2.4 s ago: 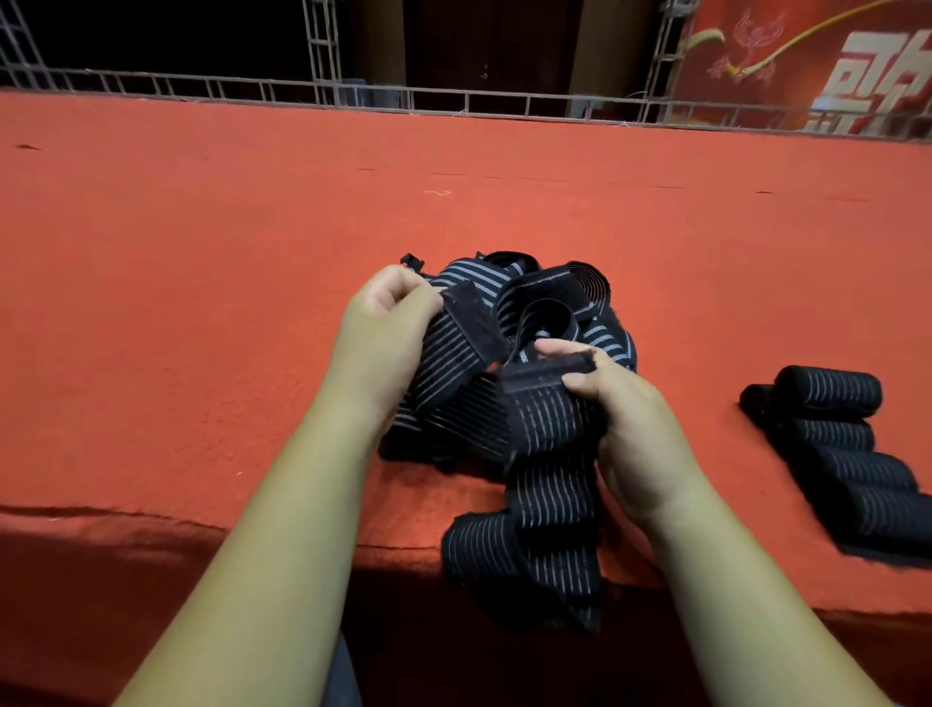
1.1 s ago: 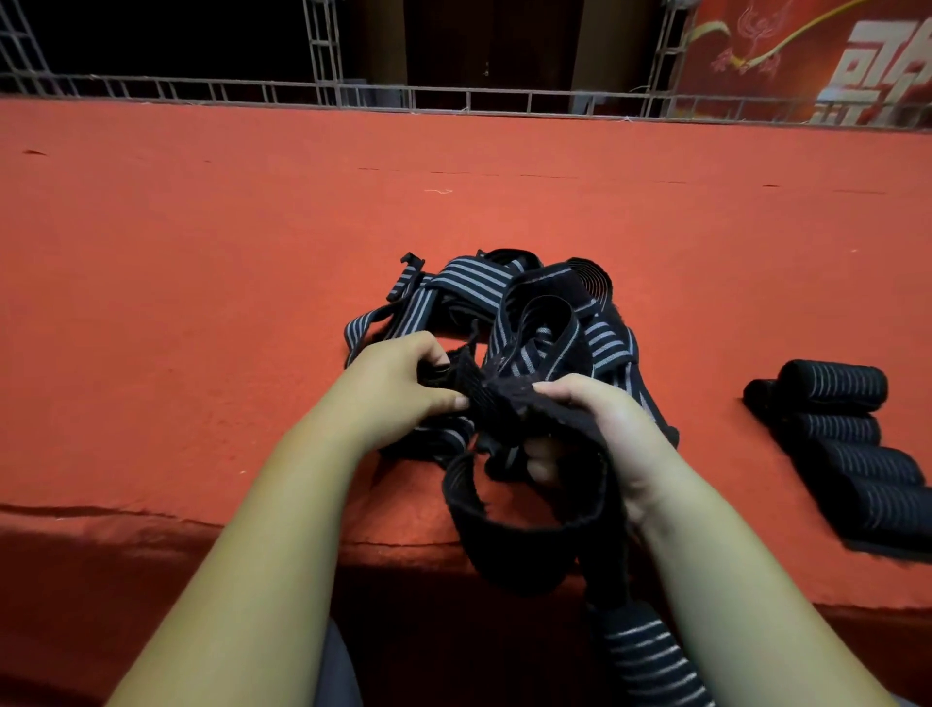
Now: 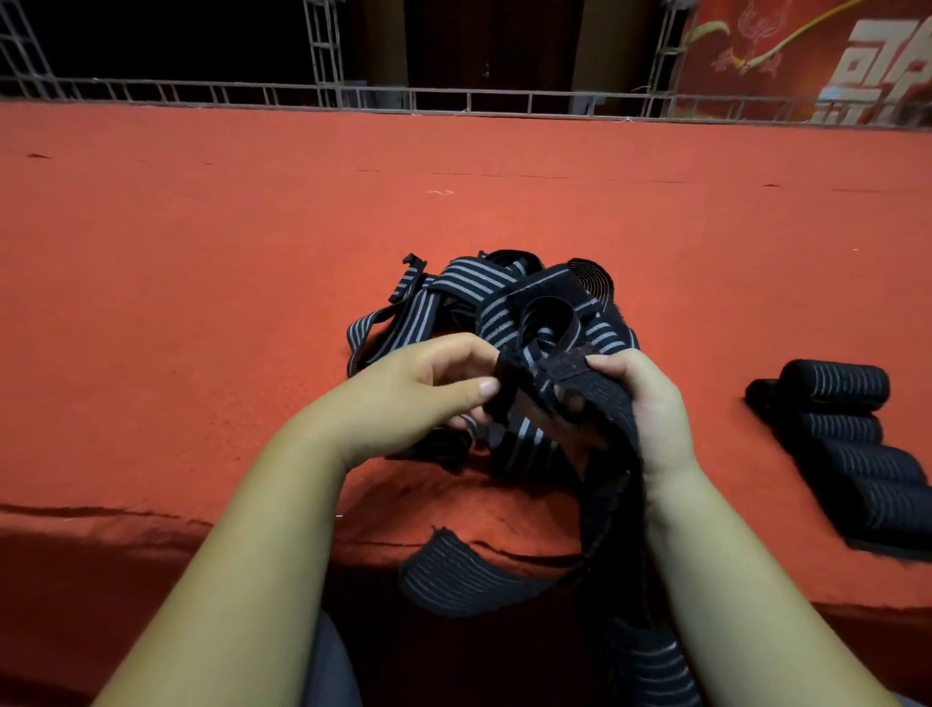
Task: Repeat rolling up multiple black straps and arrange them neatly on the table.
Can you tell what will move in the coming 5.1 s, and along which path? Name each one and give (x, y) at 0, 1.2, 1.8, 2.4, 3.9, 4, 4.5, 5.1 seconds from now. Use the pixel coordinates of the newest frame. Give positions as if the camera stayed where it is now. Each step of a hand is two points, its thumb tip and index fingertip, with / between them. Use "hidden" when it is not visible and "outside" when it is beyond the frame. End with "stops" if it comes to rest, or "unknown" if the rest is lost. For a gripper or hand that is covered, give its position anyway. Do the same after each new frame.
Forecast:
black pinstriped strap: (600, 466) (548, 477) (562, 512) (563, 518) (516, 477) (510, 472) (512, 493) (545, 518)
left hand: (483, 388)/(499, 382) (514, 318)/(521, 347) (554, 324)/(573, 362) (579, 364)/(598, 346) (437, 314)/(456, 309) (435, 309)/(447, 306) (481, 320)/(507, 324) (523, 355)/(547, 363)
right hand: (584, 362)/(547, 374) (598, 367)/(554, 354) (601, 374)/(560, 382) (604, 371)/(568, 378) (520, 559)/(475, 540) (516, 564)/(475, 550) (520, 549)/(556, 613) (561, 427)/(565, 449)

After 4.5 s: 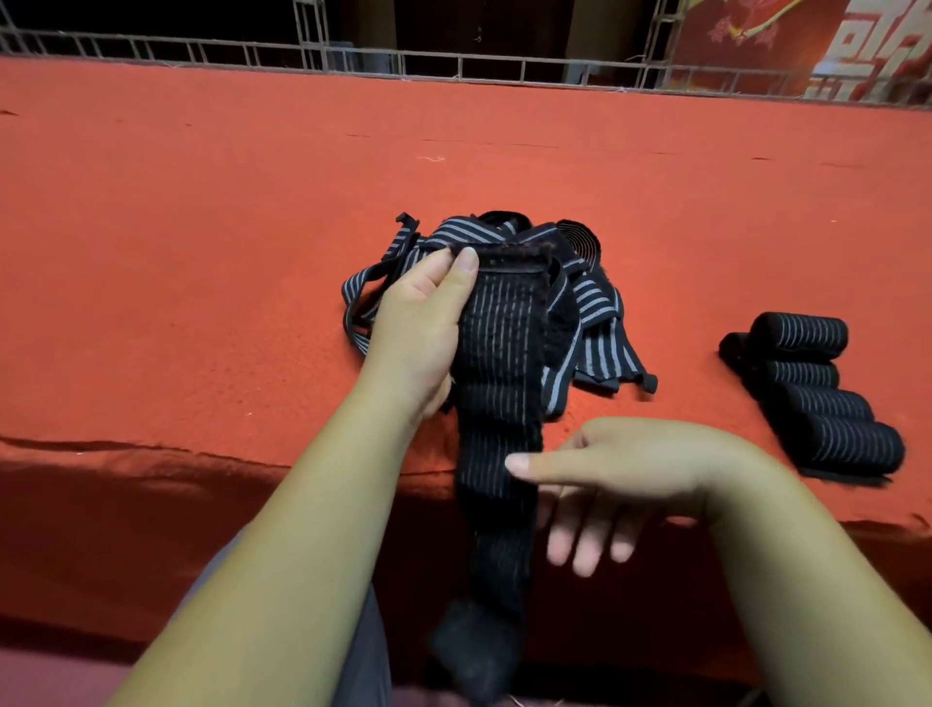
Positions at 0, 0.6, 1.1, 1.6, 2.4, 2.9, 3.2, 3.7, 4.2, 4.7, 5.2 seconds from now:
black pinstriped strap: (499, 423) (529, 443) (539, 442) (535, 445) (530, 441) (534, 441) (531, 440) (533, 440) (531, 439) (538, 436) (523, 377)
left hand: (473, 263)/(497, 267) (511, 296)/(534, 305) (533, 306)/(545, 308) (526, 337)/(537, 303) (524, 335)/(532, 312) (521, 316)/(530, 321) (512, 327)/(513, 310) (517, 342)/(519, 315) (509, 324)/(512, 322) (521, 329)/(534, 323) (490, 272)/(490, 257)
right hand: (506, 467)/(537, 525) (545, 362)/(549, 383) (584, 335)/(576, 321) (577, 337)/(566, 322) (561, 346)/(560, 313) (581, 320)/(559, 313) (572, 320)/(552, 311) (571, 335)/(557, 326) (569, 321)/(554, 297) (570, 327)/(561, 296) (533, 347)/(506, 357)

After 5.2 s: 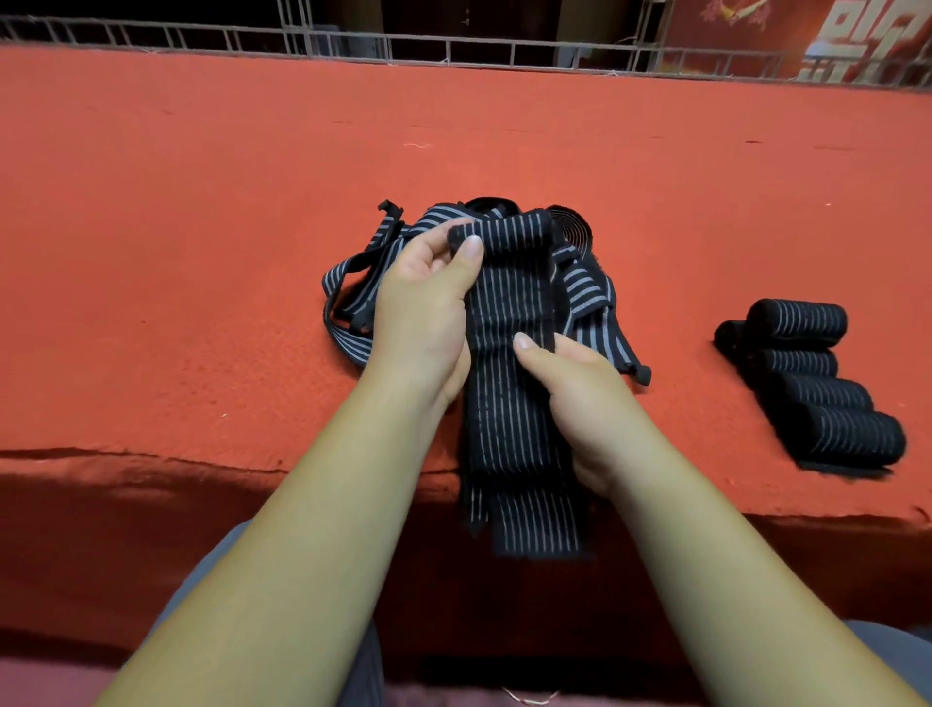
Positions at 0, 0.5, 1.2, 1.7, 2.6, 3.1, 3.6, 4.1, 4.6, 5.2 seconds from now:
black pinstriped strap: (510, 372) (501, 356) (510, 382) (519, 393) (542, 411) (540, 405) (543, 408) (537, 428) (549, 407) (563, 378)
left hand: (472, 261)/(473, 245) (452, 235)/(451, 224) (460, 265)/(464, 252) (496, 287)/(501, 258) (532, 307)/(529, 290) (527, 313)/(519, 274) (529, 323)/(520, 295) (522, 361)/(530, 325) (552, 333)/(551, 301) (548, 331)/(560, 303)
right hand: (520, 340)/(492, 351) (514, 429)/(455, 432) (512, 441)/(501, 422) (527, 384)/(516, 404) (580, 312)/(572, 289) (585, 304)/(563, 272) (594, 315)/(588, 280) (588, 332)/(565, 316) (605, 299)/(569, 308) (604, 325)/(597, 274)

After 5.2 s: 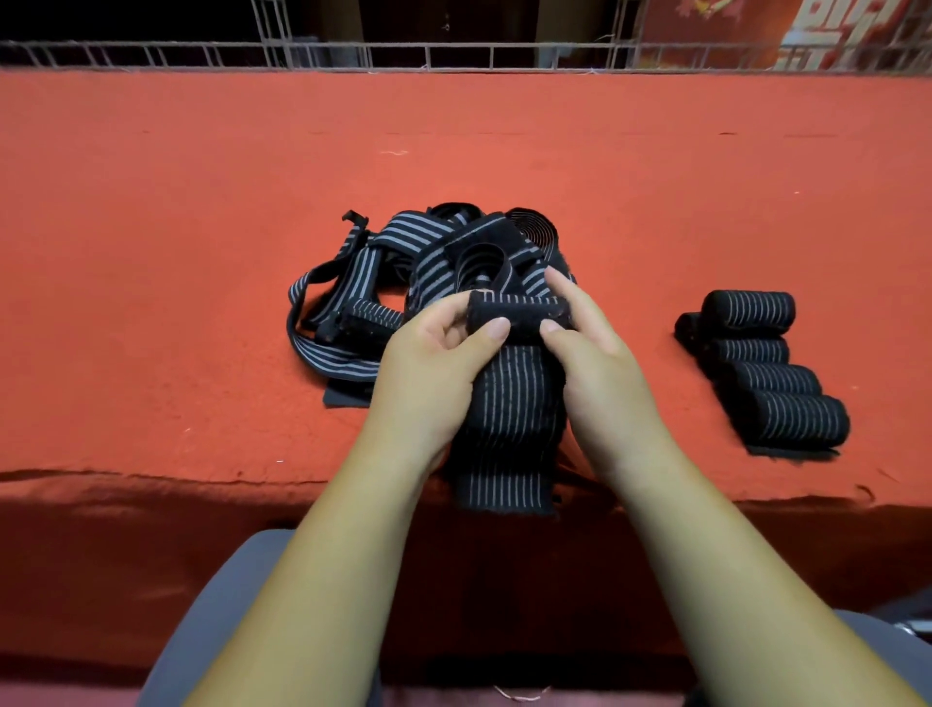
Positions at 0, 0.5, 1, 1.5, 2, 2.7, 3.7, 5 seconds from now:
black pinstriped strap: (513, 379) (478, 354) (475, 360) (502, 390) (518, 385) (496, 384) (483, 378) (508, 351)
left hand: (494, 334)/(505, 306) (459, 313)/(453, 277) (452, 323)/(443, 281) (491, 349)/(487, 294) (507, 366)/(520, 346) (478, 358)/(507, 345) (481, 333)/(492, 348) (492, 353)/(496, 325)
right hand: (548, 325)/(542, 275) (499, 350)/(480, 357) (472, 395)/(474, 367) (535, 323)/(531, 313) (551, 320)/(554, 317) (524, 352)/(530, 326) (512, 364)/(518, 333) (531, 349)/(529, 317)

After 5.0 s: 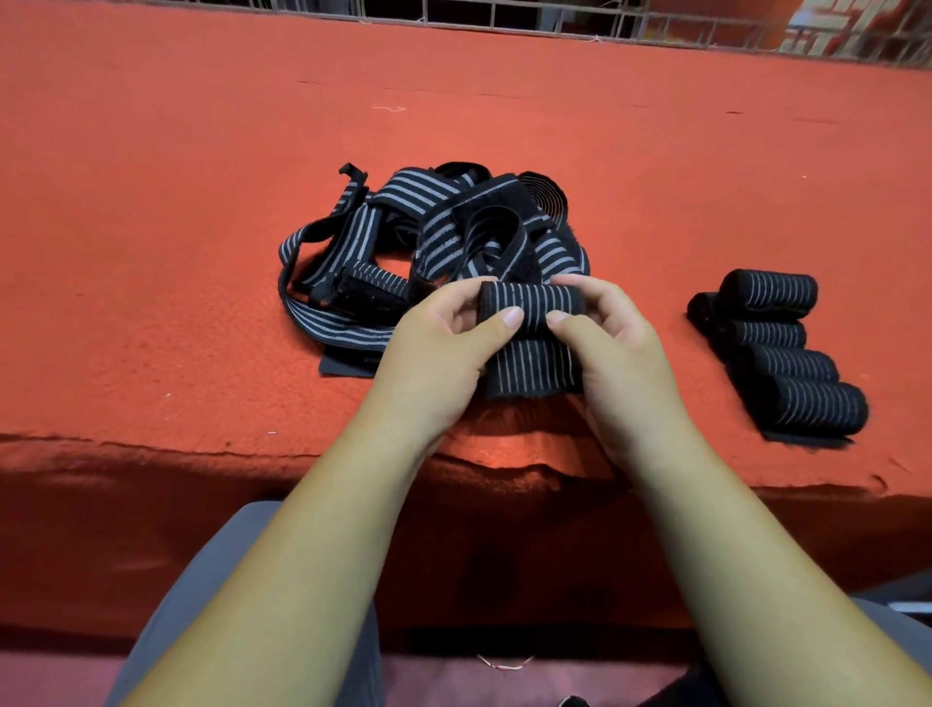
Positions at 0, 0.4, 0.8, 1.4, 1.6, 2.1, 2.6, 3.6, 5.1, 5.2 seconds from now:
black pinstriped strap: (532, 321) (553, 301) (594, 290) (663, 288) (702, 279) (753, 309) (748, 323) (765, 323) stops
black pinstriped strap: (373, 284) (373, 284) (373, 284) (373, 284) (373, 284) (373, 284) (373, 284) (373, 284) (338, 242) (328, 217)
left hand: (509, 323)/(514, 293) (542, 312)/(555, 293) (618, 291)/(621, 287) (704, 304)/(697, 280) (738, 284)/(738, 283) (773, 306)/(790, 286) (759, 314)/(763, 298) (617, 291)/(630, 281) (307, 223)/(317, 211) (292, 203)/(301, 187)
right hand: (552, 321)/(549, 286) (594, 307)/(587, 282) (662, 288)/(647, 265) (756, 263)/(732, 271) (802, 255)/(774, 253) (843, 299)/(846, 290) (834, 331)/(818, 300) (686, 266)/(673, 249) (419, 289)/(402, 258) (428, 288)/(419, 262)

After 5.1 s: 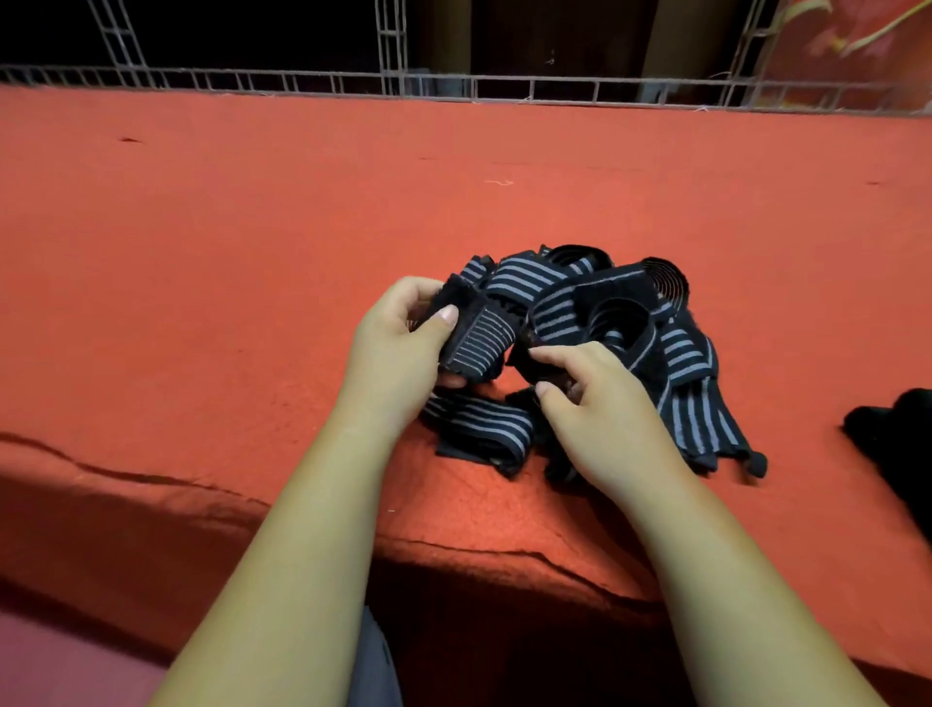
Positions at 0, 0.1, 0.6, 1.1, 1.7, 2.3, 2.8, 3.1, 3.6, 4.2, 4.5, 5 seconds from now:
black pinstriped strap: (475, 335) (471, 315) (492, 323) (545, 358) (569, 431) (512, 538) (537, 489) (570, 487) (680, 496) (713, 484) (713, 485) (726, 465)
black pinstriped strap: (666, 280) (666, 280) (666, 280) (666, 280) (666, 280) (666, 280) (666, 280) (666, 280) (666, 280) (674, 282) (669, 264) (753, 206)
left hand: (447, 314)/(458, 304) (439, 299)/(450, 286) (470, 298)/(479, 291) (484, 359)/(542, 312) (541, 392)/(533, 350) (496, 394)/(479, 370) (508, 385)/(521, 341) (550, 365)/(565, 342) (717, 338)/(734, 322) (669, 274)/(658, 287) (657, 242)/(669, 233) (779, 159)/(825, 137)
right hand: (544, 381)/(529, 349) (552, 381)/(543, 352) (546, 367)/(560, 301) (577, 369)/(547, 353) (573, 377)/(548, 354) (592, 351)/(581, 394) (566, 375)/(564, 351) (610, 371)/(608, 346) (778, 354)/(783, 347) (817, 358)/(834, 322) (815, 362)/(828, 324) (855, 334)/(808, 313)

